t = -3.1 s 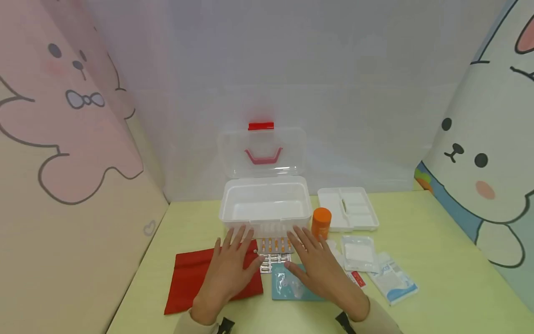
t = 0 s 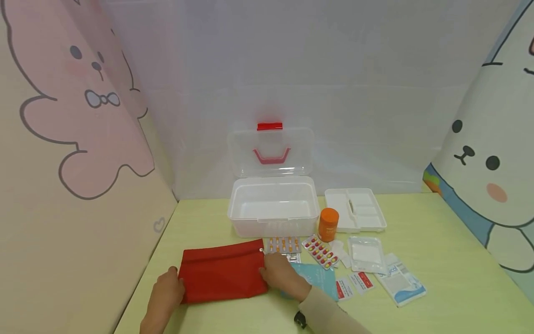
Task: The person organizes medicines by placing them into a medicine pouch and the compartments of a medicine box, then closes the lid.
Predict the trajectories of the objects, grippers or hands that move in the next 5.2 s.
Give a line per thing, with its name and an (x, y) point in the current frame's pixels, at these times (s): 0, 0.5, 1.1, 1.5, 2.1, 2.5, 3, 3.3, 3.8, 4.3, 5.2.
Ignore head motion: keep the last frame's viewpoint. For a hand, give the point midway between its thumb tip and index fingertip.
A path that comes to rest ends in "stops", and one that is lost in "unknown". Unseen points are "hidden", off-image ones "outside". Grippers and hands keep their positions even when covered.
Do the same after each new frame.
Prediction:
red zippered pouch: (224, 273) (221, 272) (222, 262) (228, 257) (236, 241) (247, 232) (269, 229) (284, 226) (304, 224) (319, 221) (325, 217)
left hand: (178, 276) (174, 273) (173, 265) (178, 259) (182, 249) (191, 242) (214, 237) (229, 235) (250, 235) (265, 236) (299, 230)
right hand: (263, 273) (262, 269) (266, 261) (274, 253) (286, 237) (295, 225) (317, 215) (333, 216) (357, 214) (370, 207) (343, 209)

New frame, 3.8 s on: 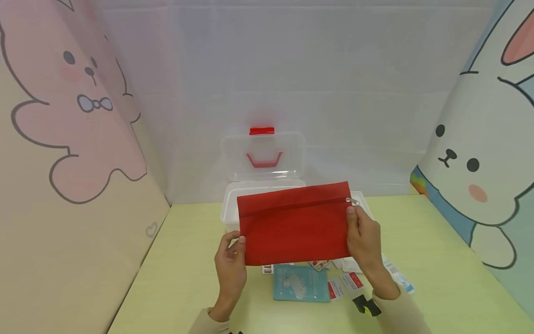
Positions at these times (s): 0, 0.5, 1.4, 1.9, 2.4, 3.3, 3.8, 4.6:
red zippered pouch: (295, 225) (310, 220) (314, 214) (311, 218) (310, 223) (311, 228) (316, 227) (322, 223)
left hand: (243, 237) (258, 238) (291, 231) (306, 220) (317, 215) (319, 219) (314, 218) (305, 214)
right hand: (347, 214) (359, 207) (332, 208) (329, 212) (325, 217) (325, 221) (331, 222) (345, 221)

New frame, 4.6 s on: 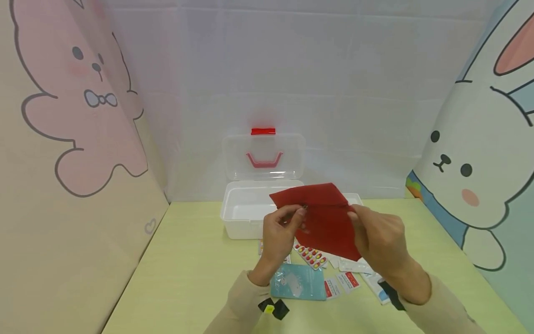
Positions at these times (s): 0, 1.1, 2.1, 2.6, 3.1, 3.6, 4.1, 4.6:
red zippered pouch: (322, 220) (333, 217) (333, 219) (337, 223) (333, 245) (326, 266) (319, 266) (303, 249)
left hand: (305, 212) (287, 211) (275, 211) (262, 214) (281, 228) (299, 262) (300, 260) (295, 248)
right hand: (344, 218) (374, 208) (377, 209) (376, 210) (355, 222) (338, 231) (331, 232) (331, 219)

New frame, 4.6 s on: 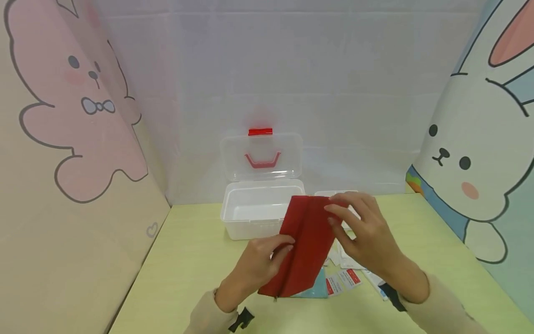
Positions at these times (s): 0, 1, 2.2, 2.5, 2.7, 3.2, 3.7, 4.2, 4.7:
red zippered pouch: (300, 247) (290, 247) (290, 255) (288, 253) (285, 250) (279, 255) (270, 261) (255, 268) (241, 271)
left hand: (293, 247) (290, 241) (274, 240) (266, 237) (259, 235) (258, 238) (256, 242) (240, 248) (225, 251)
right hand: (327, 216) (292, 251) (305, 237) (307, 236) (308, 236) (297, 237) (280, 239) (284, 238) (290, 264)

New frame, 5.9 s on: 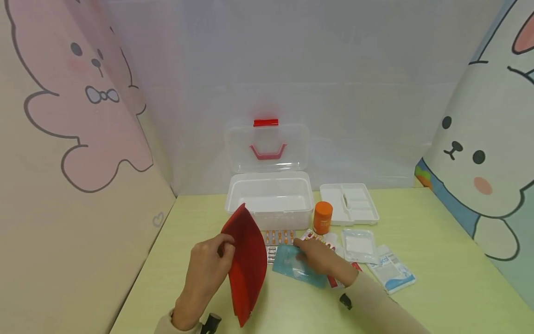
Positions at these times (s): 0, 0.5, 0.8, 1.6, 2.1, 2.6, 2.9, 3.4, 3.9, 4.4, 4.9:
red zippered pouch: (246, 263) (247, 260) (248, 258) (266, 249) (271, 250) (278, 252) (276, 253) (273, 260) (273, 258) (271, 255) (264, 254)
teal flat packet: (300, 266) (301, 246) (305, 234) (303, 227) (291, 239) (283, 234) (282, 237) (279, 243) (276, 249) (278, 255) (265, 255)
left hand: (229, 245) (230, 242) (232, 240) (251, 232) (262, 229) (270, 229) (272, 230) (270, 231) (265, 233) (262, 232) (253, 232)
right hand: (295, 254) (302, 235) (308, 223) (310, 206) (291, 216) (280, 223) (277, 231) (272, 246) (272, 251) (286, 235) (301, 223)

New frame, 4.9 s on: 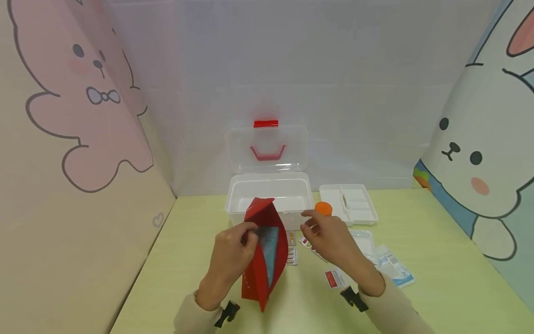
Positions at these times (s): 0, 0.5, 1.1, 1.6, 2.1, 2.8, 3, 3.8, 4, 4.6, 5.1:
red zippered pouch: (264, 253) (254, 253) (244, 256) (244, 257) (244, 257) (245, 258) (245, 257) (247, 255) (249, 254) (257, 251) (265, 250)
teal flat packet: (268, 251) (259, 251) (248, 253) (248, 254) (249, 255) (249, 255) (250, 255) (251, 253) (253, 253) (262, 249) (270, 247)
silver blister pack of capsules: (291, 256) (291, 256) (291, 256) (280, 256) (280, 260) (287, 266) (288, 266) (289, 256) (296, 248) (305, 225) (293, 230)
left hand: (253, 232) (242, 232) (230, 234) (231, 235) (231, 236) (232, 236) (232, 236) (234, 234) (236, 233) (245, 230) (254, 227)
right hand: (301, 223) (290, 234) (275, 250) (277, 259) (279, 263) (277, 258) (279, 252) (286, 238) (290, 231) (301, 210) (288, 216)

